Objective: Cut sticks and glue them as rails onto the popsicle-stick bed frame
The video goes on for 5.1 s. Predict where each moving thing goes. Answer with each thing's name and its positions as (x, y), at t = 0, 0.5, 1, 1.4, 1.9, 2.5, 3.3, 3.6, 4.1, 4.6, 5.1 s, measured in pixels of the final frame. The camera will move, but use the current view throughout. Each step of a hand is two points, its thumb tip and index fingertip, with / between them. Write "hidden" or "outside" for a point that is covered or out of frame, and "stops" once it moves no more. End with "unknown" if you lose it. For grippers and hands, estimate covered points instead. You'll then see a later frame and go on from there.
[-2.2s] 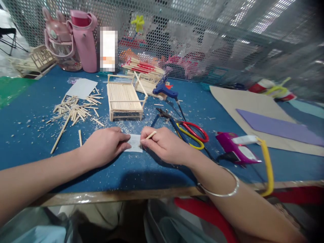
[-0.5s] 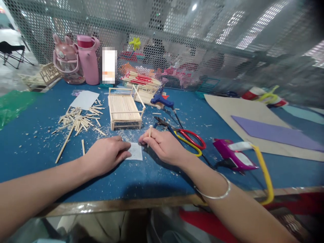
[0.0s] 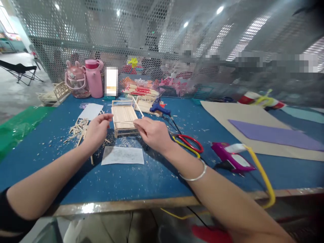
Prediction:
short wooden stick: (128, 122) (125, 124) (124, 124) (125, 124) (130, 126) (129, 125) (131, 142) (131, 141) (131, 142) (131, 142) (127, 136)
red and yellow scissors: (185, 142) (185, 142) (185, 142) (185, 142) (185, 142) (185, 142) (185, 142) (184, 143) (182, 143) (171, 144) (189, 127)
left hand: (111, 121)/(114, 115) (122, 129)/(120, 130) (121, 130)/(120, 128) (120, 126)/(120, 128) (119, 126)/(120, 126) (120, 126)/(120, 127) (128, 143)/(129, 143) (131, 145)/(127, 154) (131, 144)/(133, 150) (132, 144)/(132, 152) (128, 138)/(133, 142)
right hand: (137, 125)/(132, 124) (136, 127)/(128, 124) (135, 128)/(126, 125) (135, 128)/(127, 125) (142, 127)/(139, 124) (139, 126)/(139, 125) (135, 142)/(133, 145) (152, 134)/(153, 129) (183, 143)/(182, 141) (169, 142)/(164, 129) (183, 129)/(181, 120)

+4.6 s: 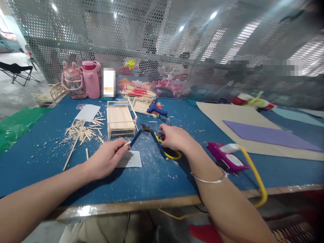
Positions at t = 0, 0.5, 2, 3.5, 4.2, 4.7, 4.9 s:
short wooden stick: (127, 144) (123, 138) (122, 138) (122, 141) (121, 139) stops
red and yellow scissors: (167, 145) (183, 128) (134, 145) (136, 146) (136, 146) (137, 142) (137, 142)
left hand: (128, 145)/(128, 154) (124, 140)/(129, 144) (122, 139)/(126, 146) (117, 144)/(123, 151) (120, 142)/(121, 153) (121, 141)/(125, 149) (118, 138)/(122, 144)
right hand: (165, 143)/(160, 131) (178, 130)/(176, 122) (122, 162)/(123, 139) (127, 172)/(125, 139) (126, 166)/(127, 141) (128, 164)/(128, 139) (129, 167)/(128, 134)

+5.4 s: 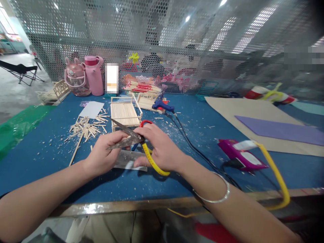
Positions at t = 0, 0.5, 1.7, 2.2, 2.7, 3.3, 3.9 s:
left hand: (122, 141)/(130, 147) (121, 144)/(130, 148) (129, 141)/(134, 145) (126, 142)/(130, 141) (126, 141)/(129, 142) (126, 140)/(130, 142) (127, 143)/(131, 143)
right hand: (132, 169)/(132, 134) (132, 174)/(131, 134) (132, 160)/(135, 137) (132, 167)/(133, 133) (131, 169)/(132, 134) (132, 170)/(132, 133) (131, 175)/(132, 134)

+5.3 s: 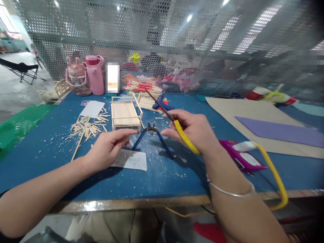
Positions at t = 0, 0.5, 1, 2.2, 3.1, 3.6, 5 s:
short wooden stick: hidden (129, 136) (132, 132) (127, 125) stops
red and yellow scissors: (176, 124) (167, 138) (182, 139) stops
left hand: (126, 138)/(135, 134) (126, 138)/(131, 127) (127, 134)/(131, 128) (116, 124)/(117, 125) (116, 125)/(116, 124) (116, 124)/(116, 126) (120, 126)/(119, 126)
right hand: (159, 133)/(162, 117) (169, 138)/(161, 131) (137, 134)/(135, 135) (139, 127)/(140, 116) (138, 123)/(137, 124) (145, 125)/(145, 121) (138, 121)/(140, 124)

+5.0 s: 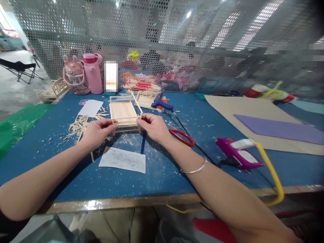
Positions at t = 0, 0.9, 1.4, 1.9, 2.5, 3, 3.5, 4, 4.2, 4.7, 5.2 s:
stick bed frame: (124, 113) (124, 113) (124, 113) (124, 113) (124, 113) (124, 113) (124, 113) (124, 113) (125, 114) (127, 121) (128, 125)
left hand: (119, 125)/(118, 125) (117, 125)/(117, 126) (118, 124)/(117, 127) (118, 123)/(117, 125) (118, 125)/(117, 128) (118, 124)/(117, 128) (111, 125)/(112, 116) (117, 127)/(115, 129) (116, 125)/(115, 125) (114, 124)/(115, 120) (117, 125)/(119, 124)
right hand: (137, 120)/(138, 123) (137, 123)/(136, 123) (138, 121)/(139, 123) (138, 121)/(139, 124) (137, 123)/(138, 123) (137, 121)/(138, 125) (150, 117)/(150, 118) (146, 141)/(150, 144) (145, 132)/(144, 121) (143, 130)/(146, 128) (145, 127)/(143, 126)

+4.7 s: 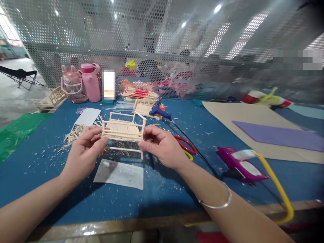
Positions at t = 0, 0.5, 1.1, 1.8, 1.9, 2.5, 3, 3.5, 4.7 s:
short wooden stick: (123, 137) (125, 140) (125, 139) (126, 146) (130, 143) (141, 146) (127, 157) (136, 150) (143, 144)
stick bed frame: (123, 132) (124, 136) (125, 136) (123, 127) (122, 125) (120, 123) stops
sandpaper strip: (119, 174) (119, 174) (119, 174) (119, 174) (119, 174) (119, 174) (123, 178) (124, 176) (131, 170)
left hand: (108, 137)/(110, 132) (111, 139)/(114, 136) (110, 139)/(116, 134) (115, 141)/(119, 135) (114, 137)/(117, 133) (114, 153)/(113, 150) (120, 167)/(116, 169) (120, 171)/(118, 168) (122, 170)/(122, 167)
right hand: (138, 143)/(142, 140) (140, 141)/(138, 139) (140, 136)/(141, 139) (138, 143)/(136, 143) (141, 142)/(139, 142) (130, 157)/(133, 160) (122, 163)/(126, 173) (127, 157)/(131, 164) (134, 150)/(134, 155)

